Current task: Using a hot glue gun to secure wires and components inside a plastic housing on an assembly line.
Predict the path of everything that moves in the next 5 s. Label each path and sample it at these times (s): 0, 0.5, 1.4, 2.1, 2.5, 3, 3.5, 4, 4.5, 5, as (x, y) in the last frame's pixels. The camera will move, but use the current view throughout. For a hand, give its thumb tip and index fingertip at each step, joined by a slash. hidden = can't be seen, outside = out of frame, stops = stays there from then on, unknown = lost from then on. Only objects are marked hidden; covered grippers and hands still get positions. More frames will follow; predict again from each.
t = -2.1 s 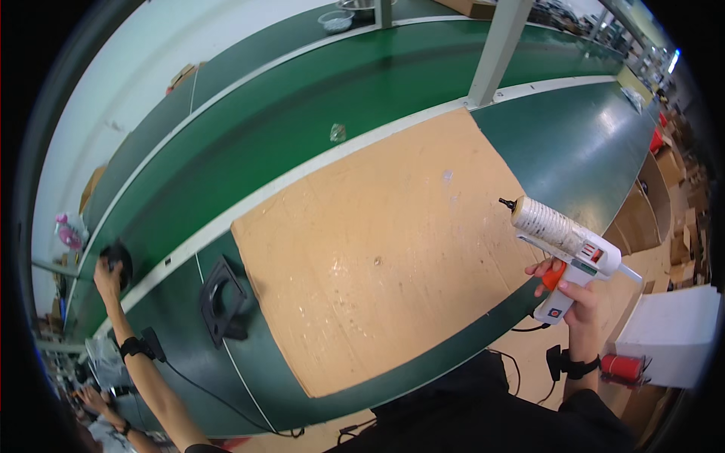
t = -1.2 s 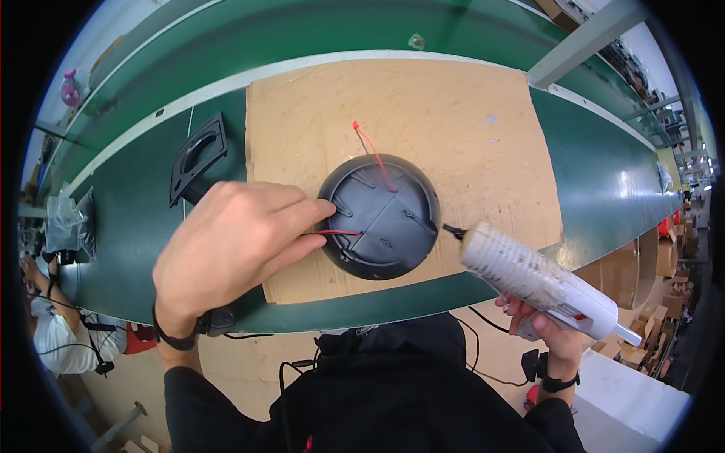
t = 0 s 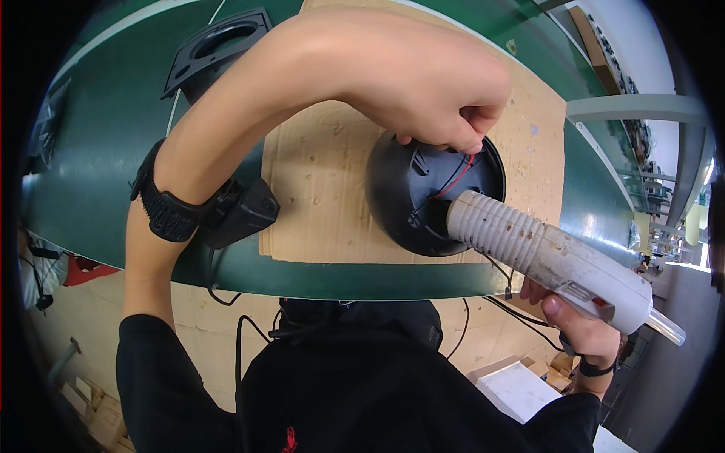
white hot glue gun: (555, 260) (557, 259) (558, 259) (555, 252) (554, 257) (565, 258) (553, 256) (545, 259) (572, 238) (572, 244)
left hand: (470, 144)/(454, 134) (471, 142)/(458, 126) (476, 130)/(444, 119) (460, 146)/(438, 161) (463, 146)/(456, 149) (454, 155)/(447, 153) (384, 156)/(402, 164) (383, 168)/(390, 169) (442, 128)/(454, 120) (505, 136)/(488, 132)
right hand: (532, 311)/(532, 278) (530, 311)/(535, 278) (529, 312)/(535, 274) (531, 308)/(543, 262) (532, 313)/(527, 280) (559, 302)/(547, 283) (533, 311)/(528, 274) (527, 311)/(532, 264) (555, 276)/(553, 257) (553, 289)/(573, 251)

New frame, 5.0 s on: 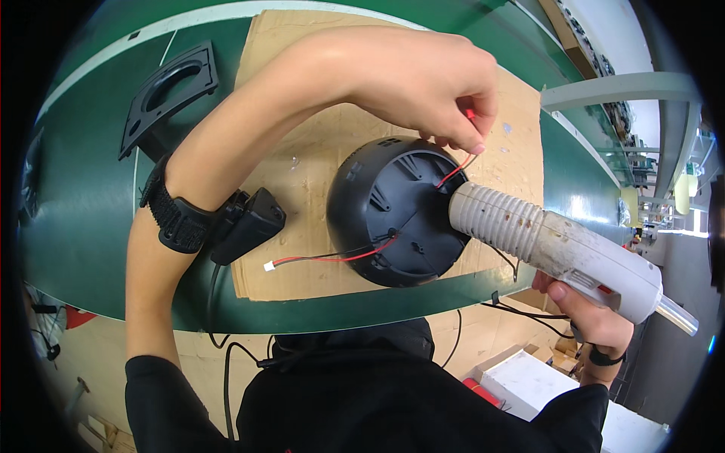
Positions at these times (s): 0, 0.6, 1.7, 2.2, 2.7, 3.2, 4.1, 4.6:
white hot glue gun: (557, 247) (572, 239) (578, 241) (585, 249) (572, 236) stops
round black plastic housing with wires: (400, 212) (393, 213) (393, 211) (378, 199) (370, 214) (389, 205) (388, 210) (395, 208)
left hand: (475, 148)/(456, 145) (462, 135)/(441, 126) (467, 128)/(446, 119) (428, 157)/(452, 170) (426, 157)/(448, 173) (446, 157)/(463, 163) (488, 122)/(502, 123) (427, 139)/(446, 130)
right hand: (541, 296)/(559, 253) (555, 294)/(583, 243) (556, 302)/(593, 251) (574, 286)/(598, 243) (553, 293)/(586, 242) (552, 297)/(591, 243) (568, 286)/(580, 252) (558, 294)/(567, 250)

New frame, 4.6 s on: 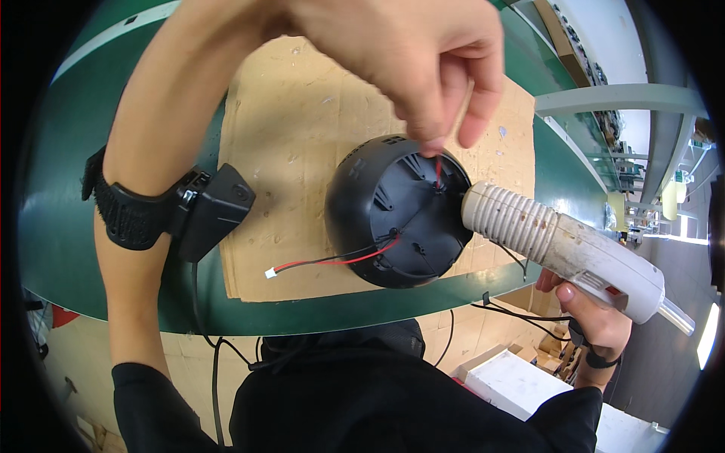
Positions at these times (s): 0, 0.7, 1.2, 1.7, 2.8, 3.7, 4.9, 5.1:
white hot glue gun: (566, 246) (561, 248) (568, 252) (557, 235) (483, 177) (488, 175) stops
round black plastic housing with wires: (400, 212) (389, 215) (393, 212) (389, 214) (359, 195) (417, 260) (608, 202) (608, 202)
left hand: (438, 142)/(454, 133) (385, 158)/(407, 150) (386, 154)/(409, 138) (359, 138)/(385, 124) (286, 158)/(305, 110) (471, 250)/(487, 199) (332, 140)/(336, 118) (306, 182)/(319, 157)
right hand: (552, 297)/(560, 254) (546, 295)/(562, 254) (559, 297)/(592, 249) (544, 287)/(555, 256) (465, 210)/(490, 187) (462, 353)/(552, 278) (538, 225)/(555, 226) (540, 225)/(550, 222)

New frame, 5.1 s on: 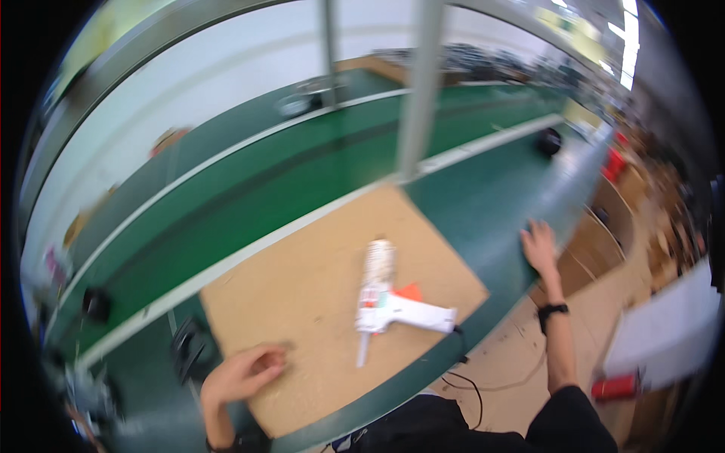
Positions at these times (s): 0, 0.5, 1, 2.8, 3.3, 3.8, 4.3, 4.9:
white hot glue gun: (377, 290) (377, 290) (387, 290) (387, 292) (475, 252) (412, 337) (352, 370) (345, 371)
round black plastic housing with wires: (96, 304) (96, 304) (96, 304) (158, 286) (310, 359) (309, 364) (303, 366) (305, 369)
left hand: (279, 369)/(283, 352) (297, 360)/(297, 352) (291, 343)/(288, 343) (156, 319)/(146, 295) (318, 398)/(318, 377) (297, 366)/(293, 349) (322, 332)/(318, 327) (322, 334)/(317, 330)
right hand: (523, 234)/(530, 221) (510, 266)/(511, 247) (435, 330)/(448, 291) (435, 316)/(426, 279) (470, 294)/(462, 267) (457, 347)/(447, 339) (425, 373)/(430, 354) (421, 378)/(429, 339)

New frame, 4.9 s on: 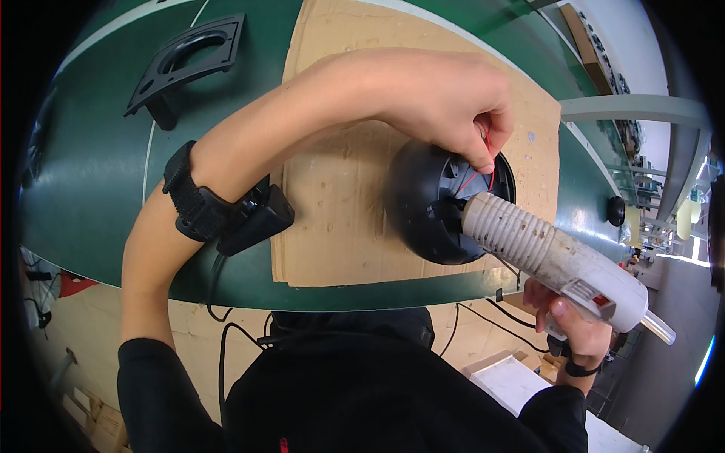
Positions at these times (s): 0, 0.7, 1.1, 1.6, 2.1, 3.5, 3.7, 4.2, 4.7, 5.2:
white hot glue gun: (557, 260) (561, 260) (562, 262) (563, 263) (565, 267) (550, 275) (577, 269) (581, 255) (586, 251) (588, 249)
right hand: (548, 305)/(541, 263) (553, 304)/(550, 261) (556, 304)/(557, 263) (553, 305)/(562, 266) (546, 313)/(571, 264) (530, 326)/(569, 278) (562, 315)/(576, 267) (568, 293)/(568, 256) (574, 291)/(576, 256) (576, 291)/(577, 255)

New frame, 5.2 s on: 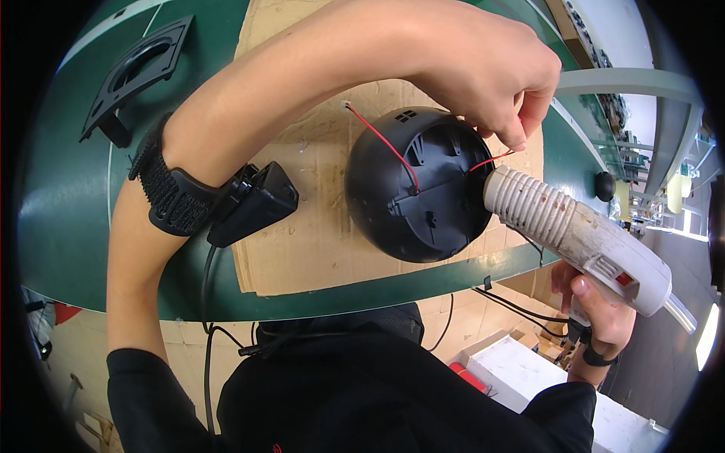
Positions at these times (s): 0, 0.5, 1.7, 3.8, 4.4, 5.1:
round black plastic housing with wires: (420, 185) (420, 184) (438, 180) hidden (432, 179) (434, 187)
left hand: (518, 133)/(510, 125) (520, 135)/(517, 130) (482, 159)/(498, 172) unknown
right hand: (570, 283)/(569, 242) (574, 282)/(572, 241) (568, 277)/(574, 234) (570, 288)/(581, 228) (569, 291)/(581, 237) (564, 288)/(564, 245)

